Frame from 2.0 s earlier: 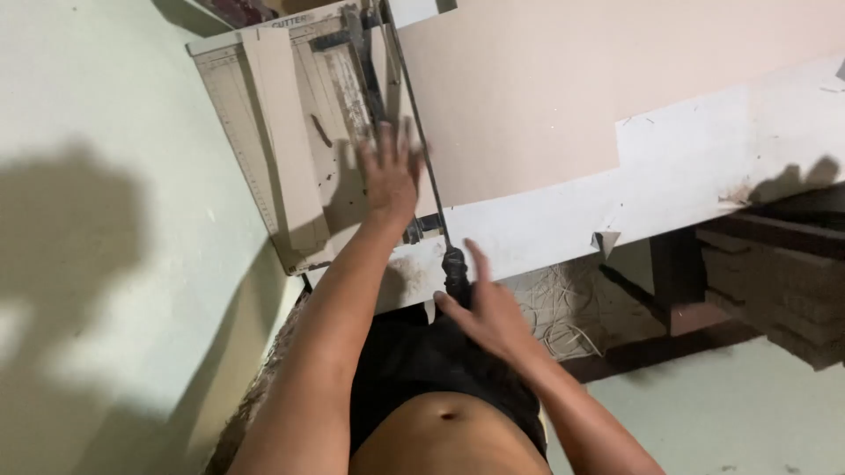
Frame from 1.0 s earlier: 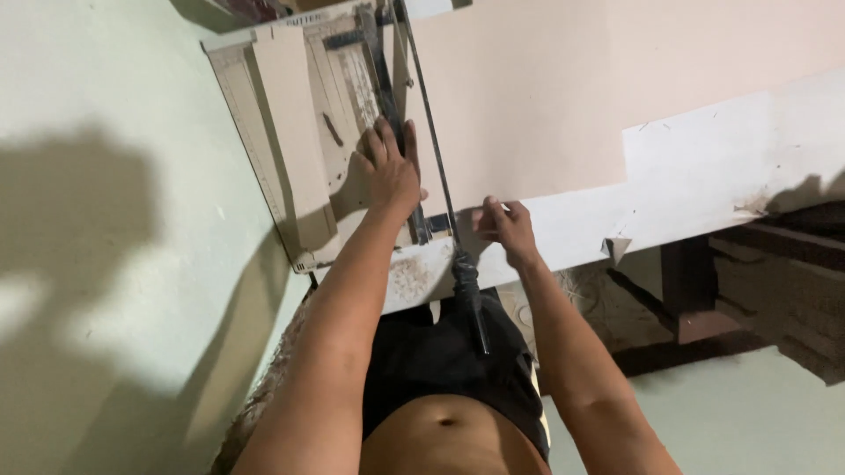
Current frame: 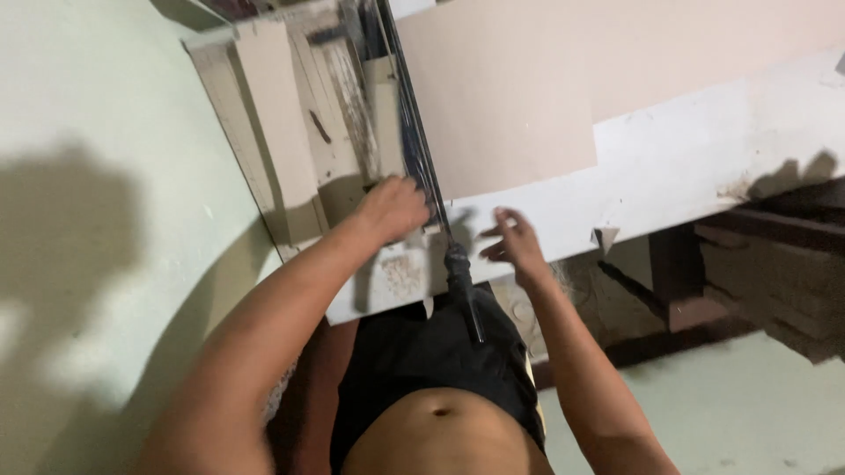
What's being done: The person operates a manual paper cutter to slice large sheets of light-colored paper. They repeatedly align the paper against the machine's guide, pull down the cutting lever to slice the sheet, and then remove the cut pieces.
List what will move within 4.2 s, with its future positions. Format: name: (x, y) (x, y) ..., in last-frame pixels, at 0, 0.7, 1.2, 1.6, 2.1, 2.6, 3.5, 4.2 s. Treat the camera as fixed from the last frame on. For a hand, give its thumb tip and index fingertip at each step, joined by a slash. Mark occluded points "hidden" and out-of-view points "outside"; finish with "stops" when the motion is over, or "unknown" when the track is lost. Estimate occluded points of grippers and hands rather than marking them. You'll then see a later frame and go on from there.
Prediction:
beige paper sheet: (496, 95) (476, 92) (483, 90) (481, 92) (488, 105) (459, 88) (473, 85) (456, 107)
beige paper strip: (388, 135) (279, 115) (279, 115) (279, 115) hidden hidden hidden hidden
beige paper strip: hidden hidden hidden (405, 109) (286, 123) (282, 118) (282, 118) hidden
beige paper strip: hidden hidden hidden hidden hidden hidden (391, 124) (286, 114)
left hand: (405, 211)/(399, 220) (411, 174)/(392, 113) (407, 180)/(391, 110) (415, 159)/(418, 132) (310, 188)/(321, 185) (410, 175)/(390, 109) (423, 205)/(417, 214) (353, 147)/(318, 91)
right hand: (494, 205)/(494, 213) (487, 184)/(486, 188) (435, 265)/(455, 232) (451, 266)/(467, 240) (505, 189)/(507, 199) (473, 182)/(470, 199) (486, 228)/(476, 232) (475, 202)/(472, 208)

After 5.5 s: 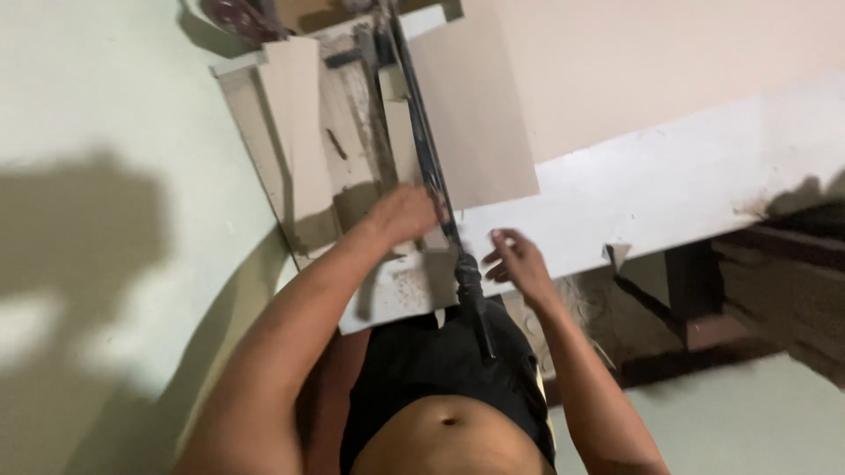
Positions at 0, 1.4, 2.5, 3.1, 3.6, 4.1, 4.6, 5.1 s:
beige paper sheet: (469, 112) (447, 118) (470, 143) (435, 132) (440, 126) (453, 128) (451, 128) (426, 129)
beige paper strip: (403, 148) (303, 136) hidden hidden hidden hidden hidden hidden
beige paper strip: hidden hidden hidden hidden hidden (416, 135) (318, 154) (335, 143)
left hand: (436, 215)/(431, 219) (416, 193)/(402, 129) (349, 181)/(333, 151) (389, 156)/(347, 114) (421, 201)/(402, 135) (430, 192)/(421, 154) (346, 227)/(353, 230) (410, 188)/(405, 149)
right hand: (493, 232)/(491, 234) (458, 252)/(469, 224) (516, 214)/(524, 190) (479, 204)/(486, 176) (456, 275)/(486, 226) (454, 305)/(480, 255) (480, 203)/(497, 188) (468, 204)/(467, 176)

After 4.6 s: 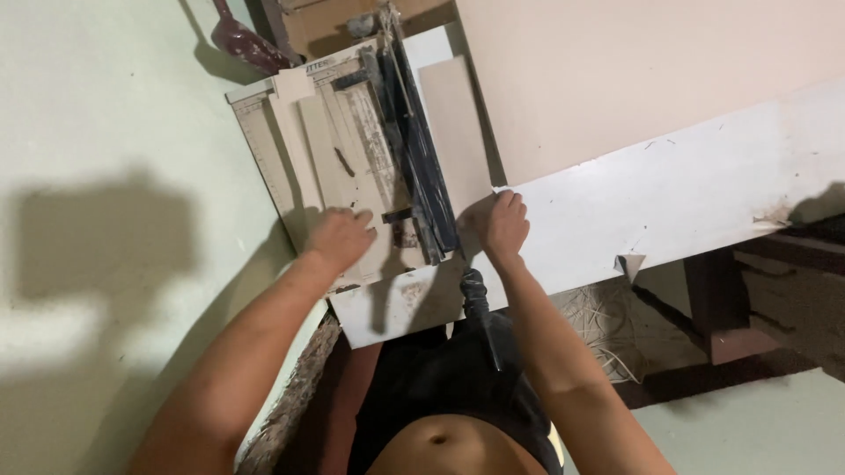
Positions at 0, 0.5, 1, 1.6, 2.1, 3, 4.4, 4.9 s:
beige paper sheet: (457, 142) (431, 145) (435, 138) (446, 138) (446, 134) (414, 153) (420, 172) (341, 179)
beige paper strip: (326, 172) (341, 161) (341, 161) (341, 161) hidden hidden hidden hidden
beige paper strip: hidden hidden hidden (420, 145) (334, 166) (326, 158) (326, 158) hidden
left hand: (354, 241)/(361, 244) (415, 203)/(410, 165) (425, 204)/(405, 148) (428, 202)/(422, 149) (360, 238)/(367, 244) (424, 193)/(406, 142) (420, 193)/(400, 155) (364, 242)/(364, 251)
right hand: (487, 215)/(503, 200) (474, 217)/(473, 189) (480, 219)/(486, 194) (454, 308)/(477, 265) (460, 201)/(480, 183) (445, 208)/(440, 199) (445, 326)/(476, 273) (446, 336)/(464, 284)

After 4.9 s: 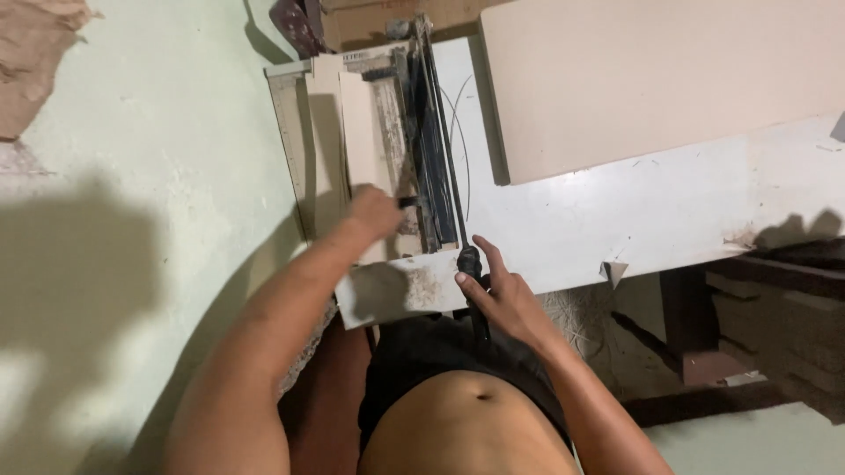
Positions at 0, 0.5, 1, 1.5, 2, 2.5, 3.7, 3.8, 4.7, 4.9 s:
beige paper sheet: (362, 156) (351, 126) (364, 128) (368, 153) (368, 153) hidden hidden hidden hidden hidden
large beige paper sheet: (664, 77) (664, 77) (664, 77) (664, 77) (664, 77) (664, 77) (733, 65) (710, 92) (612, 139) (611, 119)
left hand: (376, 217)/(374, 226) (380, 174)/(361, 141) (383, 157)/(363, 132) (350, 153)/(296, 137) (344, 140)/(308, 126) (468, 119)/(434, 82) (533, 150)/(530, 143) (479, 163)/(475, 156) (401, 260)/(394, 250) (419, 239)/(415, 226)
right hand: (458, 279)/(473, 243) (483, 267)/(497, 235) (488, 253)/(502, 222) (497, 254)/(511, 225) (504, 264)/(517, 242) (561, 195)/(574, 194) (603, 172)/(602, 191) (579, 195)/(579, 215) (524, 242)/(530, 253) (505, 220)/(505, 233)

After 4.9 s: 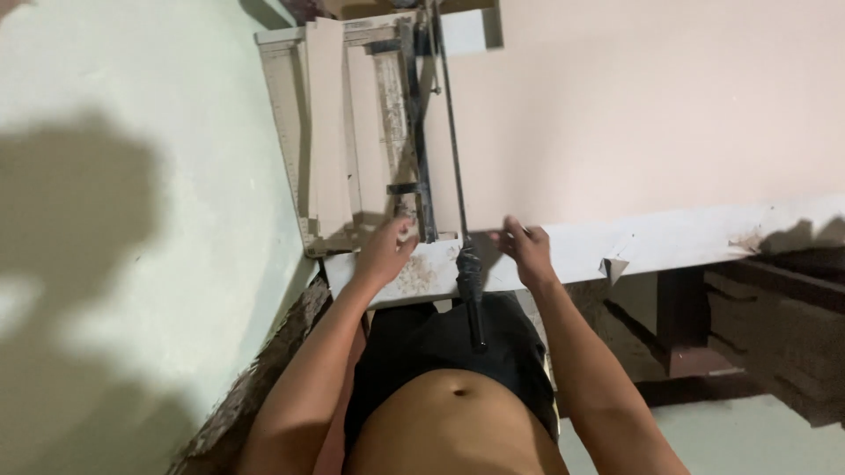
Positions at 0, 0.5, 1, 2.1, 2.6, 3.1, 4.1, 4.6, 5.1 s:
large beige paper sheet: (634, 121) (599, 118) (584, 114) (588, 130) (583, 115) (591, 111) (581, 125) (594, 118) (608, 114)
beige paper strip: hidden hidden (431, 137) (362, 123) (362, 123) (362, 123) hidden hidden hidden
beige paper strip: hidden hidden hidden hidden hidden (432, 130) (364, 122) stops
left hand: (417, 234)/(414, 219) (439, 179)/(424, 107) (418, 167)/(423, 107) (419, 186)/(422, 140) (427, 183)/(427, 115) (464, 183)/(445, 152) (425, 193)/(427, 123) (420, 188)/(430, 123) (437, 189)/(460, 170)
right hand: (509, 216)/(507, 229) (500, 197)/(491, 207) (440, 272)/(470, 240) (504, 206)/(502, 211) (443, 269)/(483, 221) (466, 263)/(477, 246) (494, 205)/(488, 229) (450, 270)/(469, 238) (505, 208)/(499, 218)

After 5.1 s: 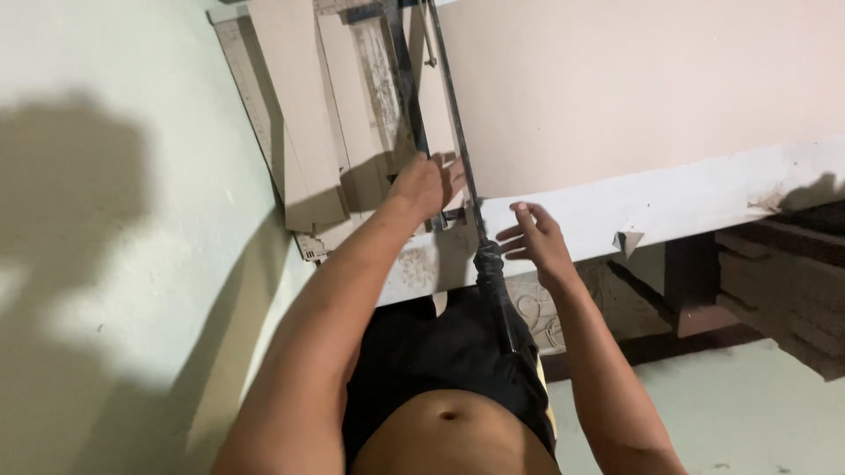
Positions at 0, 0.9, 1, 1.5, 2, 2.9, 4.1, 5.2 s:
large beige paper sheet: (640, 86) (629, 102) (629, 104) (627, 105) (641, 95) (655, 91) (649, 98) (655, 90)
beige paper strip: (437, 119) (359, 111) (359, 111) (359, 111) (359, 111) hidden hidden hidden
beige paper strip: hidden hidden hidden hidden (439, 120) (326, 136) (324, 115) (324, 115)
left hand: (441, 180)/(466, 157) (397, 171)/(411, 146) (430, 170)/(428, 104) (432, 175)/(428, 93) (427, 173)/(430, 97) (349, 198)/(349, 198) (453, 172)/(432, 97) (460, 201)/(448, 211)
right hand: (522, 202)/(513, 209) (526, 199)/(523, 203) (525, 191)/(518, 203) (475, 273)/(510, 215) (472, 270)/(482, 233) (486, 294)/(499, 241) (559, 183)/(551, 194) (527, 248)/(516, 238)

